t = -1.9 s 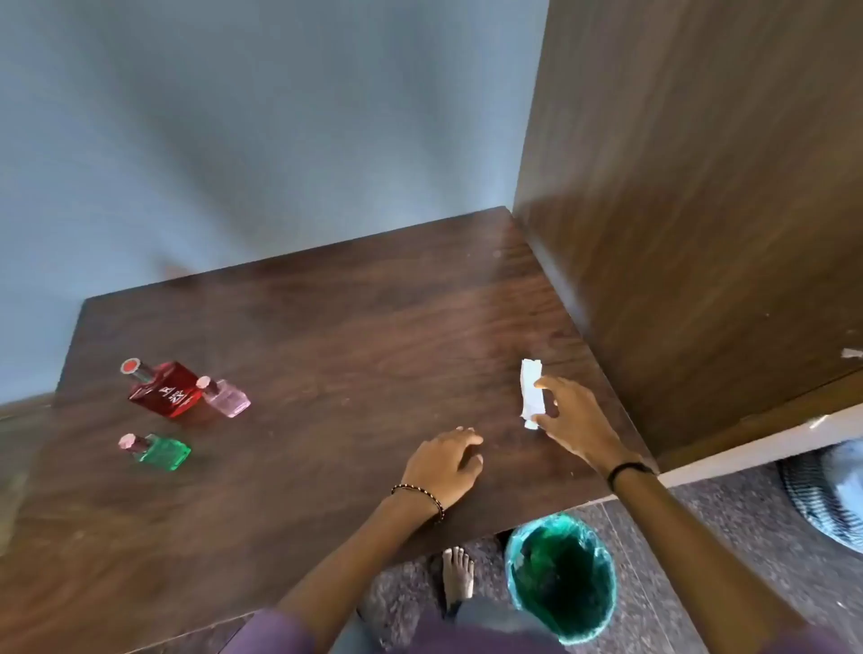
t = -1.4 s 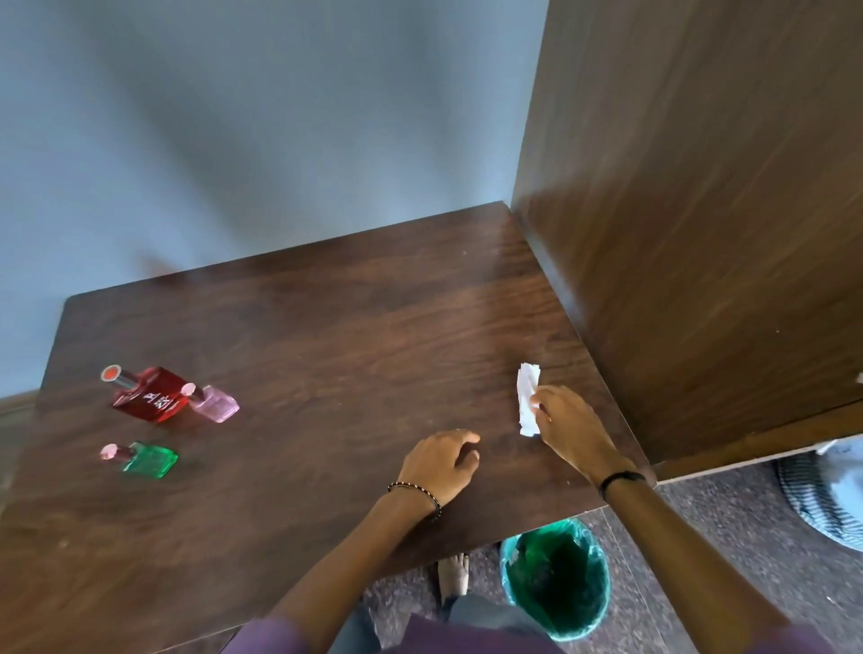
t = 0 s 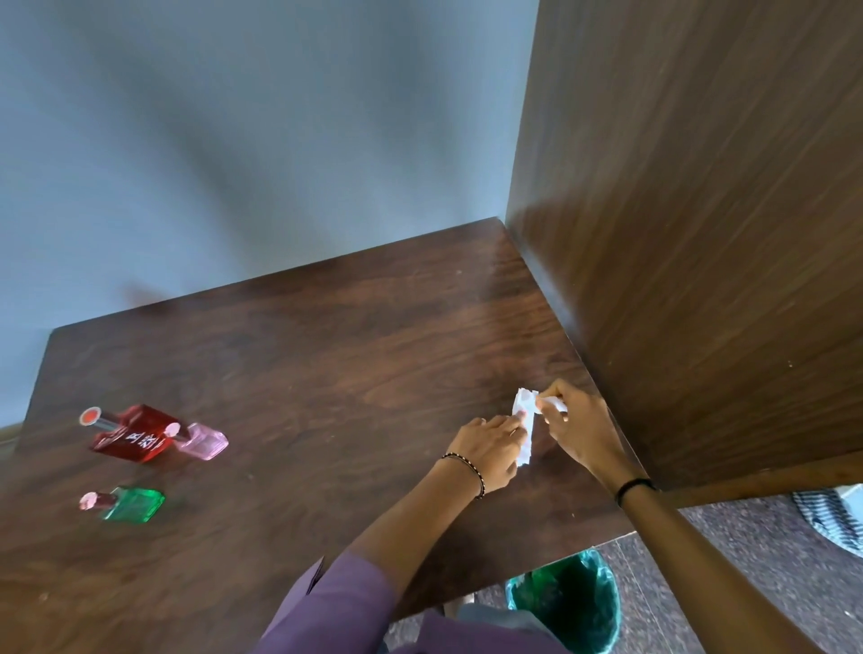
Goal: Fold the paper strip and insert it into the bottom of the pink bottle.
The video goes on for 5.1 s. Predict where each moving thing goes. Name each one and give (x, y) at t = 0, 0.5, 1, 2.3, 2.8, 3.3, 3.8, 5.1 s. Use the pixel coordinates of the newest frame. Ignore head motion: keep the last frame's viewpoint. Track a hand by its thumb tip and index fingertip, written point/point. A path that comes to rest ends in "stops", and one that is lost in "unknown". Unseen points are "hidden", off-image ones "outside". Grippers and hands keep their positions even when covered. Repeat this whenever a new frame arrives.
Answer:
white paper strip: (552, 403) (551, 401) (562, 398) (270, 487) (217, 507) (234, 481) (298, 436) (352, 421)
pink perfume bottle: (201, 441) (201, 441) (201, 441) (201, 441) (198, 438) (260, 432) (334, 449) (377, 437)
pink perfume bottle's cap: (175, 432) (175, 432) (175, 432) (175, 432) (176, 429) (234, 394) (296, 418) (334, 406)
left hand: (513, 452)/(521, 424) (512, 449)/(519, 403) (513, 454)/(517, 406) (265, 477)/(266, 483) (205, 495)/(212, 494) (231, 472)/(241, 463) (306, 401)/(320, 434) (340, 388)/(355, 402)
right hand: (543, 401)/(547, 409) (547, 399)/(549, 405) (562, 394)/(556, 398) (284, 464)/(277, 456) (184, 462)/(189, 427) (247, 415)/(242, 427) (316, 426)/(312, 451) (371, 445)/(352, 408)

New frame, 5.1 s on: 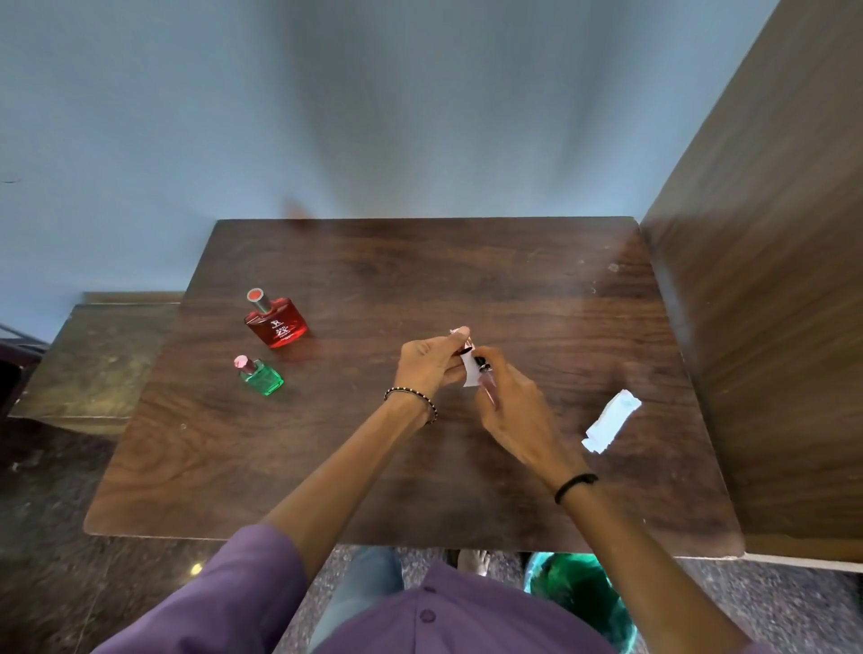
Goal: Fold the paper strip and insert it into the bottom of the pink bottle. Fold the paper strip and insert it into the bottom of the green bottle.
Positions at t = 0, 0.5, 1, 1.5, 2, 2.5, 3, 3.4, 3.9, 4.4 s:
white paper strip: (469, 364) (472, 366) (467, 361) (472, 360) (470, 354) (424, 336) (402, 309) (410, 299) stops
pink perfume bottle: (488, 386) (489, 387) (492, 378) (494, 370) (490, 365) (458, 336) (420, 265) (405, 262) stops
pink perfume bottle's cap: (464, 345) (465, 350) (475, 347) (484, 348) (482, 342) (447, 303) (413, 245) (405, 243) stops
left hand: (469, 332)/(475, 349) (471, 334)/(475, 354) (474, 334)/(482, 351) (482, 340)/(493, 350) (471, 330)/(488, 351) (423, 330)/(429, 322) (404, 299)/(399, 291) (412, 288)/(393, 288) (412, 286)/(391, 285) (403, 305)/(387, 306)
right hand: (481, 391)/(474, 353) (484, 389)/(476, 359) (472, 380)/(492, 371) (469, 369)/(493, 346) (471, 363)/(487, 341) (446, 334)/(452, 326) (411, 268)/(416, 258) (401, 269)/(403, 256) (403, 274)/(403, 256) (427, 299)/(430, 282)

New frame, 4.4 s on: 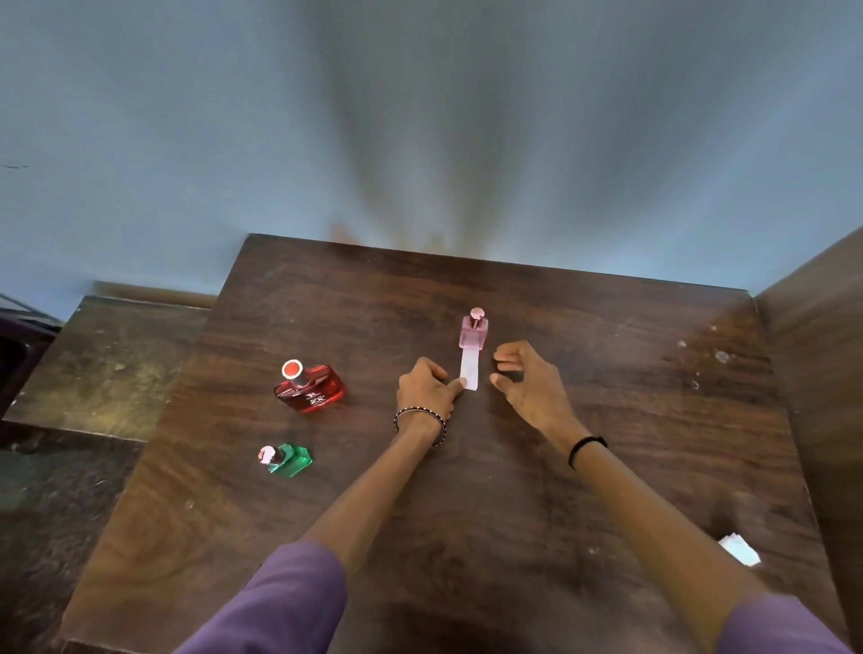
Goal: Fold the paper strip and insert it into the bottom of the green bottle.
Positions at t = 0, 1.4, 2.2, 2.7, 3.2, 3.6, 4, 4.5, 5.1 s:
stack of white paper strips: (736, 552) (711, 578) (695, 583) (694, 582) (676, 580) (675, 574) (681, 570) (672, 573) (655, 571)
left hand: (465, 382)/(445, 380) (668, 611)/(678, 588) (666, 590)/(674, 579) (665, 580)/(666, 568) (655, 592)/(659, 583) (646, 579)/(650, 573) (657, 601)/(669, 596) (658, 565)/(645, 561) (643, 551)/(654, 552)
right hand: (494, 377)/(500, 354) (722, 601)/(716, 583) (704, 602)/(712, 596) (698, 597)/(701, 591) (666, 614)/(667, 590) (643, 615)/(661, 579) (662, 601)/(663, 576) (667, 589)/(665, 576) (682, 577)/(685, 586)

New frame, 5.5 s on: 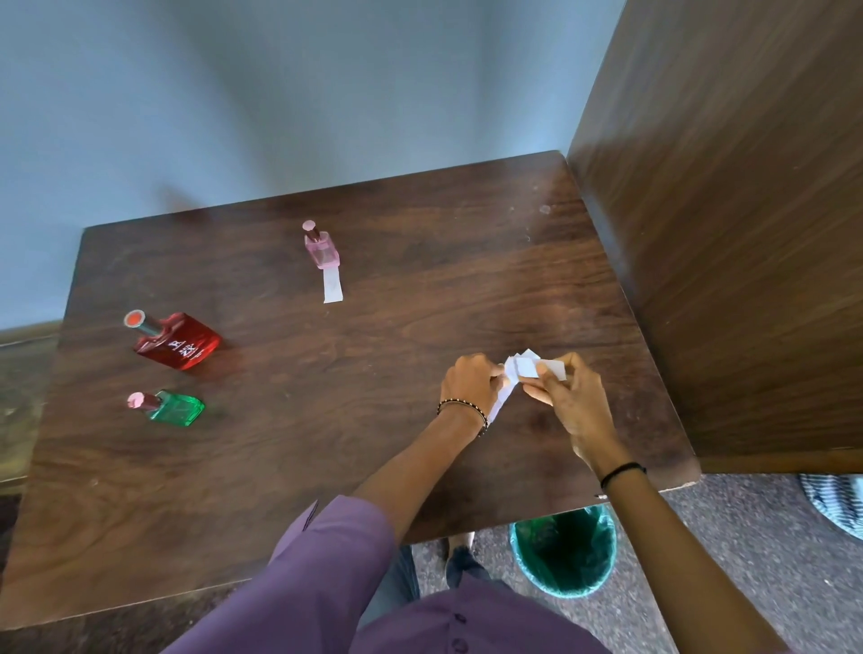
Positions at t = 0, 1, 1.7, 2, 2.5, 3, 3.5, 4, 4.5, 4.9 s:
stack of white paper strips: (506, 384) (519, 369) stops
white paper strip: (541, 368) (443, 379) (368, 395) (313, 402) (275, 430) (259, 420) (344, 332) (381, 346) (420, 358) (434, 350)
green perfume bottle: (177, 409) (177, 409) (177, 409) (177, 409) (177, 409) (222, 372) (368, 382) (439, 399) (484, 406) (479, 393)
green perfume bottle's pink cap: (140, 401) (140, 401) (140, 401) (140, 401) (140, 401) (203, 341) (339, 344) (380, 333) (417, 346) (428, 335)
left hand: (496, 377)/(498, 379) (447, 378)/(454, 391) (370, 386)/(367, 404) (322, 398)/(318, 404) (276, 424)/(249, 417) (265, 410)/(264, 400) (338, 334)/(363, 351) (387, 327)/(401, 349) (417, 337)/(431, 348) (429, 326)/(443, 337)
right hand: (536, 369)/(544, 377) (463, 400)/(457, 388) (362, 378)/(365, 387) (303, 383)/(306, 391) (173, 430)/(167, 387) (190, 386)/(203, 372) (336, 382)/(337, 379) (405, 401)/(418, 406) (461, 398)/(440, 356) (453, 385)/(445, 349)

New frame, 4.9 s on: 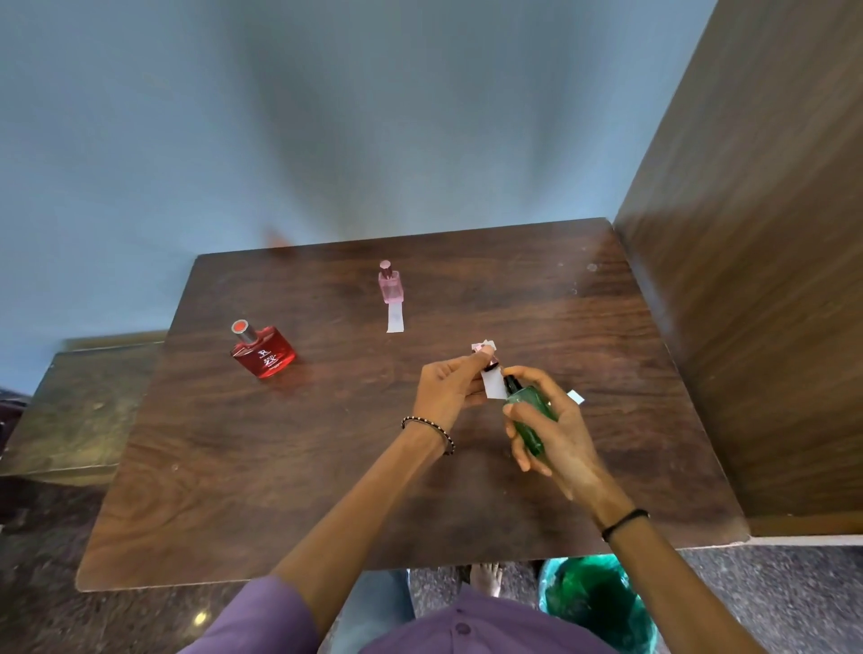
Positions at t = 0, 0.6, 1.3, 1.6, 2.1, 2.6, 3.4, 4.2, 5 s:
white paper strip: (491, 373) (495, 368) (501, 371) (501, 367) (511, 351) (501, 353) (444, 336) (443, 312) (438, 309)
green perfume bottle: (530, 417) (525, 404) (530, 402) (541, 401) (529, 397) (516, 400) (473, 322) (441, 280) (435, 278)
green perfume bottle's pink cap: (488, 359) (499, 355) (504, 356) (499, 354) (515, 361) (506, 361) (468, 289) (444, 262) (433, 259)
left hand: (489, 352)/(499, 364) (501, 347)/(511, 362) (506, 349)/(513, 364) (504, 348)/(511, 362) (513, 357)/(523, 368) (500, 361)/(513, 382) (438, 340)/(442, 319) (438, 313)/(430, 310) (433, 307)/(425, 304)
right hand: (507, 405)/(503, 373) (506, 402)/(504, 370) (512, 398)/(511, 370) (521, 399)/(537, 373) (510, 399)/(527, 368) (491, 389)/(515, 366) (464, 317)/(464, 307) (440, 284)/(437, 270) (435, 282)/(432, 270)

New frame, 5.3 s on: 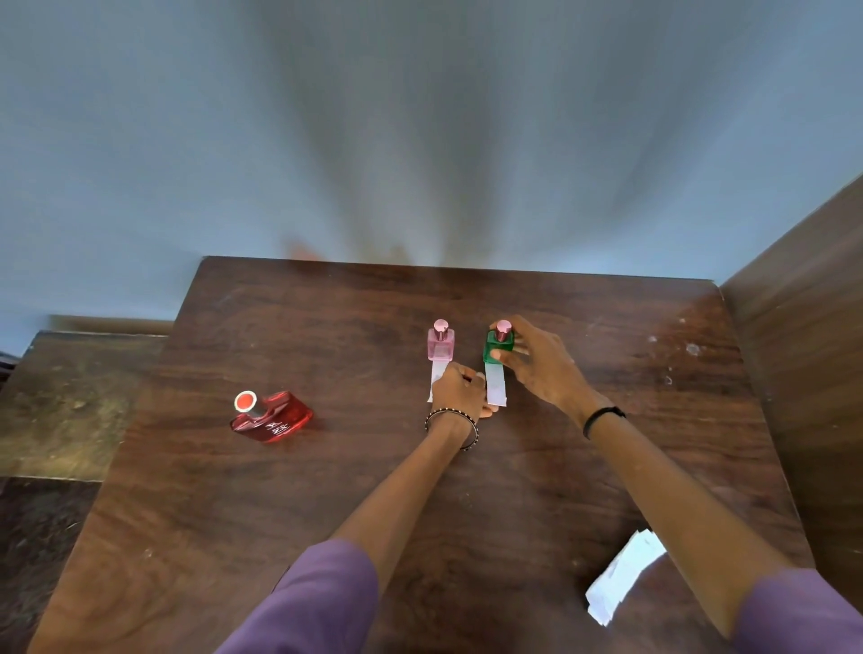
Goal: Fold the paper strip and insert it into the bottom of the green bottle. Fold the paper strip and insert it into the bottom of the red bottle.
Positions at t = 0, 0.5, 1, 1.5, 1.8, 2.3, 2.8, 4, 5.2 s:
stack of white paper strips: (623, 574) (623, 574) (623, 574) (623, 574) (623, 574) (638, 584) (642, 582) (642, 599) (614, 594)
left hand: (476, 376)/(475, 378) (476, 392)/(476, 389) (473, 415)/(471, 415) (489, 506)/(487, 502) (550, 577)/(554, 574) (602, 614)/(608, 587) (620, 575)/(613, 579) (627, 619)/(628, 598) (610, 574)/(615, 575)
right hand: (496, 354)/(497, 331) (507, 365)/(507, 331) (513, 398)/(525, 365) (509, 503)/(511, 482) (585, 587)/(602, 564) (620, 610)/(619, 605) (639, 613)/(630, 610) (632, 642)/(643, 600) (652, 613)/(654, 625)

